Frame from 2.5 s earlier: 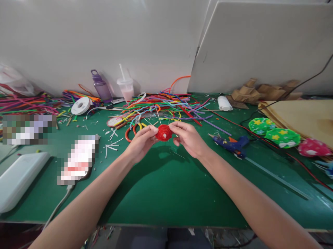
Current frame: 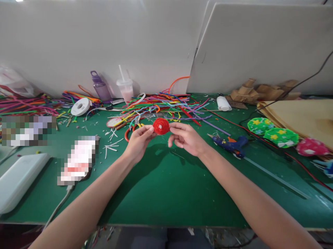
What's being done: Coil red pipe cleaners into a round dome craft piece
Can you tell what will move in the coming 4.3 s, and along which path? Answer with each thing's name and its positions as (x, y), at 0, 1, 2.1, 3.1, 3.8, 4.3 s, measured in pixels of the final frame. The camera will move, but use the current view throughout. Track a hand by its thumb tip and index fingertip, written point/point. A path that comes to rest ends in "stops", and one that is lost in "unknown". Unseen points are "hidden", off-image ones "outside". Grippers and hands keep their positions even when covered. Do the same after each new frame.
red coiled dome with wire spokes: (161, 127) (160, 126) (162, 127) (163, 127) (153, 121) (150, 123)
left hand: (155, 128)/(156, 129) (154, 127)/(155, 129) (155, 128)/(157, 129) (157, 128)/(157, 130) (153, 128)/(150, 124) (146, 124)/(149, 125)
right hand: (168, 129)/(165, 128) (167, 130)/(168, 130) (165, 134)/(165, 133) (162, 135)/(164, 133) (178, 112)/(176, 112) (178, 109)/(177, 111)

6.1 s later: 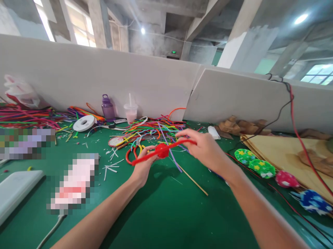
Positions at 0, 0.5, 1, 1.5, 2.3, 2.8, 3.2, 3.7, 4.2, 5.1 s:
red coiled dome with wire spokes: (162, 151) (162, 149) (163, 148) (167, 150) (169, 154) (167, 153) (167, 153) (167, 152) (170, 156) (168, 155)
red pipe cleaner: (180, 142) (184, 159) (190, 162) (194, 171) (202, 178) (203, 180) (203, 180) (188, 155) (187, 157) (210, 181)
left hand: (158, 152)/(156, 149) (157, 152)/(157, 151) (160, 154)/(159, 150) (164, 158)/(162, 149) (167, 158)/(165, 152) (165, 157)/(162, 152) (165, 157)/(161, 152) (164, 155)/(161, 151) (166, 157)/(164, 150) (169, 159)/(168, 165)
right hand: (179, 141)/(176, 139) (184, 158)/(182, 165) (180, 161)/(177, 162) (177, 161)/(176, 166) (173, 163)/(171, 165) (172, 165)/(170, 168) (171, 165)/(169, 168) (184, 154)/(181, 153) (179, 158)/(176, 154) (178, 158)/(174, 161)

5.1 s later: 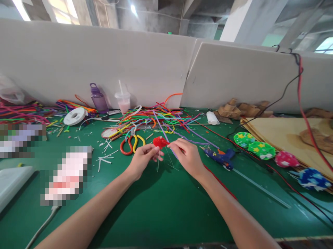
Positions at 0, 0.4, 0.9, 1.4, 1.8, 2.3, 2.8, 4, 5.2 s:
red coiled dome with wire spokes: (160, 142) (160, 143) (160, 143) (165, 141) (164, 141) (160, 139) (146, 130) (156, 138) (159, 140)
red pipe cleaner: (204, 166) (201, 159) (202, 164) (203, 169) (200, 169) (198, 169) (163, 153) (179, 137) (185, 151)
left hand: (161, 147)/(161, 153) (162, 149)/(161, 153) (164, 151)/(163, 154) (160, 148)/(157, 146) (163, 148)/(165, 148) (157, 145)/(156, 145) (143, 139)/(144, 137) (152, 144)/(152, 144) (157, 146)/(155, 146)
right hand: (170, 145)/(167, 149) (167, 150)/(174, 161) (166, 151)/(166, 155) (168, 149)/(170, 157) (166, 149)/(168, 157) (164, 150)/(164, 157) (162, 155)/(162, 163) (182, 136)/(180, 140) (171, 146)/(170, 150)

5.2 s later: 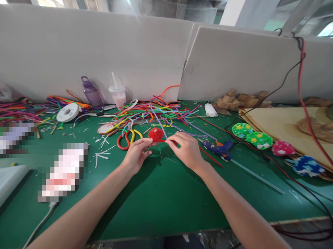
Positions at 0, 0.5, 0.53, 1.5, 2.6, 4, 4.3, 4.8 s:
red coiled dome with wire spokes: (156, 134) (157, 135) (157, 135) (157, 134) (161, 138) (160, 143) (161, 144) (170, 173)
red pipe cleaner: (182, 144) (182, 142) (182, 142) (181, 131) (183, 127) (178, 129) (178, 130) (176, 149)
left hand: (153, 140)/(152, 140) (153, 141)/(152, 141) (153, 141)/(152, 141) (151, 142)/(151, 141) (156, 144)/(154, 144) (155, 150)/(154, 153) (155, 152)/(153, 155) (161, 172)/(161, 178)
right hand: (168, 139)/(167, 144) (169, 138)/(168, 142) (169, 138)/(168, 142) (180, 131)/(181, 134) (186, 125)/(186, 127) (182, 129)/(183, 130) (181, 131)/(183, 133) (173, 147)/(174, 146)

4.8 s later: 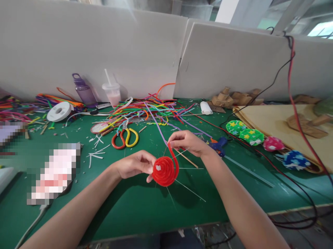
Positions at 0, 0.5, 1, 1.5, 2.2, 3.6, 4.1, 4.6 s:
red coiled dome with wire spokes: (164, 171) (170, 179) (169, 175) (177, 176) (179, 180) (177, 165) (167, 135) (159, 139)
red pipe cleaner: (171, 147) (170, 144) (169, 142) (172, 143) (169, 151) (152, 149) (133, 149) (132, 165)
left hand: (155, 171)/(155, 176) (160, 178)/(159, 181) (161, 176)/(159, 178) (168, 176)/(165, 178) (171, 181)/(168, 183) (171, 168)/(169, 173) (147, 149)/(154, 152) (151, 144)/(155, 149)
right hand: (168, 145)/(169, 144) (168, 138)/(169, 137) (169, 134)/(169, 135) (169, 134)/(163, 135) (157, 146)/(158, 150) (150, 145)/(141, 151) (139, 155)/(134, 159) (129, 169)/(134, 176)

